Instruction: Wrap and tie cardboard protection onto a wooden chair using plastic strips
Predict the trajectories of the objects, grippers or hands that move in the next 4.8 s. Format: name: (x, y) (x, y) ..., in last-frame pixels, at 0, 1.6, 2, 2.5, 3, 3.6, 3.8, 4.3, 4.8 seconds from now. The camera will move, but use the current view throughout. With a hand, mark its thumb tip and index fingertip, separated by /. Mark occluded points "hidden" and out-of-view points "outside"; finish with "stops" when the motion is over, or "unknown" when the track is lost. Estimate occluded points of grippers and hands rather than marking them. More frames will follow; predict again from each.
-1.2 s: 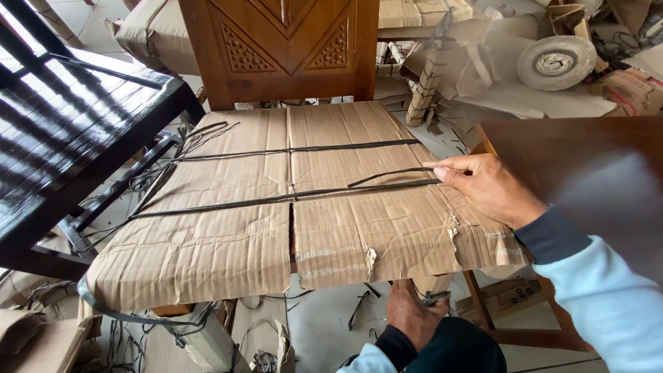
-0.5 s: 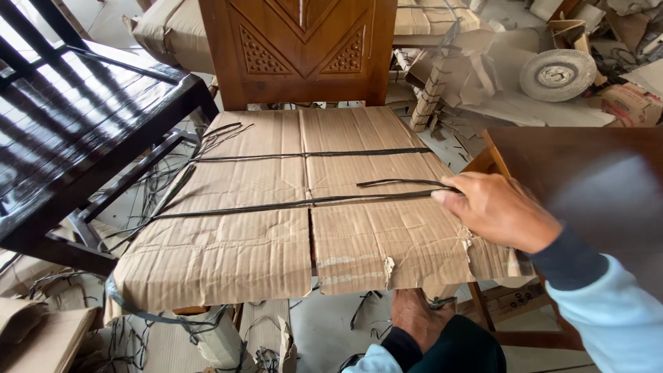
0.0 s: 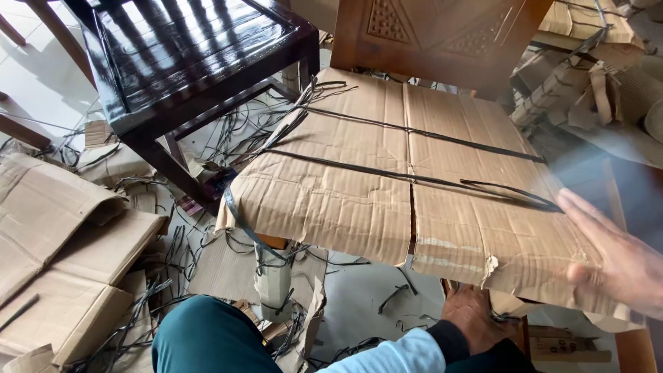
black plastic strip: (240, 220) (276, 199) (261, 170) (270, 133) (312, 110) (285, 149) (279, 159) (275, 181) (268, 200)
left hand: (512, 327)/(488, 300) (217, 197)/(218, 181) (209, 145)/(213, 145) (227, 140)/(234, 139) (299, 128)/(303, 134) (281, 171)/(283, 182) (287, 188)/(290, 195) (283, 211)/(286, 214) (279, 229)/(283, 234)
right hand: (567, 272)/(562, 194) (611, 234)/(601, 200) (603, 237)/(595, 204) (592, 261)/(588, 219) (581, 276)/(581, 234) (556, 317)/(573, 264) (557, 332)/(573, 282) (549, 350)/(560, 307) (541, 346)/(546, 317)

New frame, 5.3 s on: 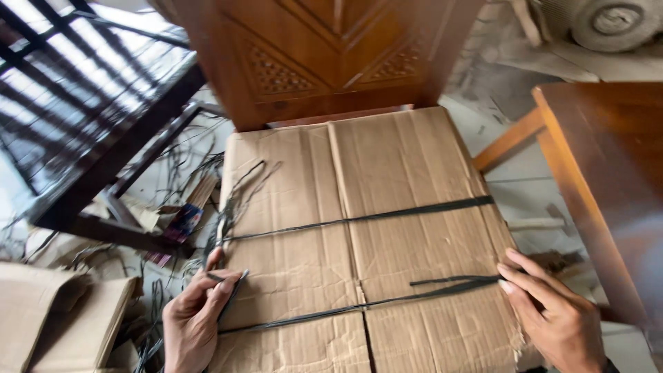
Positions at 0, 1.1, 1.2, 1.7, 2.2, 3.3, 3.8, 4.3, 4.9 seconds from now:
black plastic strip: (223, 238) (222, 242) (224, 234) (225, 197) (243, 172) (481, 99) (374, 131) (366, 119) (371, 110)
left hand: (229, 285)/(238, 287) (186, 251)/(191, 246) (190, 238)/(195, 235) (200, 193)/(205, 193) (218, 183)/(216, 178) (225, 177)/(223, 181) (239, 176)/(238, 173) (279, 148)/(278, 149) (355, 130)/(355, 132)
right hand: (509, 288)/(505, 268) (516, 250)/(526, 248) (517, 247)/(526, 248) (515, 244)/(522, 245) (516, 242)/(519, 239) (481, 122)/(476, 126) (396, 143)/(400, 144) (392, 133)/(398, 134) (407, 131)/(405, 132)

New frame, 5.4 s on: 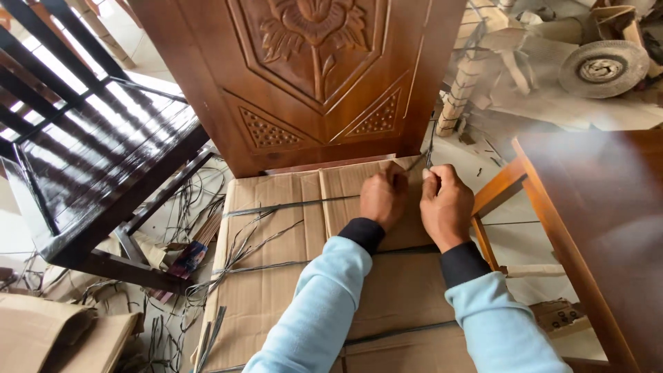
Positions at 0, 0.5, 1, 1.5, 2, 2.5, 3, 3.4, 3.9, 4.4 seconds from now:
black plastic strip: (337, 198) (339, 202) (337, 205) (322, 217) (332, 205) (337, 208) (340, 207) (341, 207) (336, 205) (341, 207)
left hand: (408, 180)/(402, 180) (417, 175)/(414, 183) (411, 177)/(409, 190) (400, 175)/(407, 187) (417, 185)/(409, 193) (430, 203)/(425, 203) (457, 190)/(447, 196) (458, 181)/(448, 186) (444, 197)/(435, 181) (455, 175)/(449, 184)
right hand: (427, 177)/(428, 178) (418, 192)/(419, 188) (424, 176)/(427, 184) (418, 205)/(421, 210) (442, 181)/(434, 180) (422, 182)/(420, 196) (457, 182)/(454, 190) (465, 178)/(459, 181) (454, 174)/(450, 181) (466, 173)/(456, 179)

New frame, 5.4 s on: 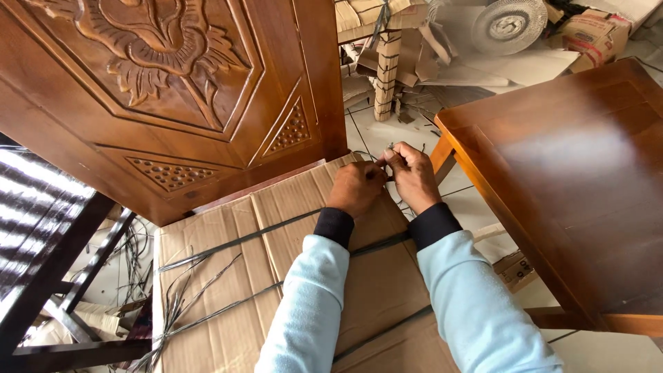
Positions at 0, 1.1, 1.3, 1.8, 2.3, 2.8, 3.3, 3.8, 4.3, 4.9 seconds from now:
left hand: (382, 178)/(381, 177) (375, 172)/(374, 169) (375, 171)/(369, 163) (373, 174)/(362, 149) (373, 180)/(370, 140) (372, 178)/(367, 136) (367, 180)/(363, 138) (369, 180)/(373, 174) (375, 183)/(369, 182) (372, 184)/(366, 182)
right hand: (382, 151)/(384, 165) (388, 185)/(385, 181) (385, 181)/(380, 176) (385, 178)/(380, 176) (379, 173)/(380, 170) (382, 177)/(378, 174) (378, 178)/(374, 172) (382, 180)/(377, 179) (379, 183)/(377, 181) (388, 186)/(384, 184)

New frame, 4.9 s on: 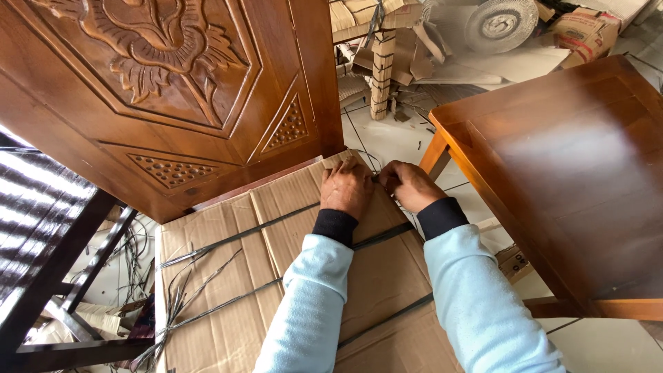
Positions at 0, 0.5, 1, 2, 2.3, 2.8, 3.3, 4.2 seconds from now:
black plastic strip: (275, 221) (270, 226) (250, 233) (257, 228) (261, 236) (246, 262) (255, 262) (278, 228)
left hand: (370, 180)/(364, 178) (376, 188)/(368, 186) (377, 183)/(371, 177) (377, 184)/(372, 176) (379, 186)/(372, 177) (335, 240)/(315, 211) outside outside
right hand: (385, 182)/(381, 181) (383, 177)/(381, 181) (388, 177)/(384, 180) (386, 165)/(393, 174) (393, 169)/(395, 177) (385, 166)/(388, 158) (401, 168)/(405, 158) (421, 152)/(422, 160)

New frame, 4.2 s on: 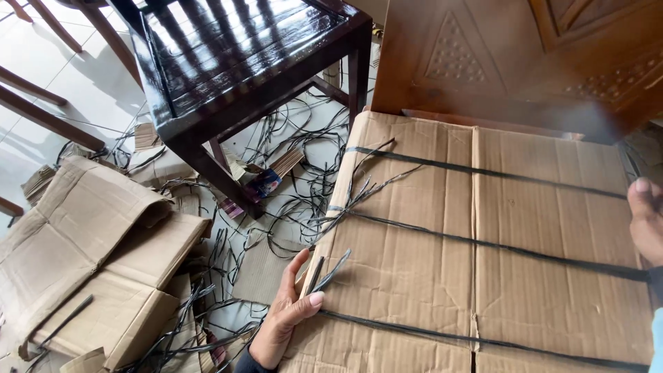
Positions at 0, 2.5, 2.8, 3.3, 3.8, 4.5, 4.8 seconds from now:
left hand: (320, 301)/(312, 251) (272, 266)/(290, 258) (251, 311)/(271, 298) outside/(243, 343) (255, 360)/(262, 327) (119, 345)/(132, 328) outside
right hand: (644, 187)/(632, 196) outside outside outside outside outside outside

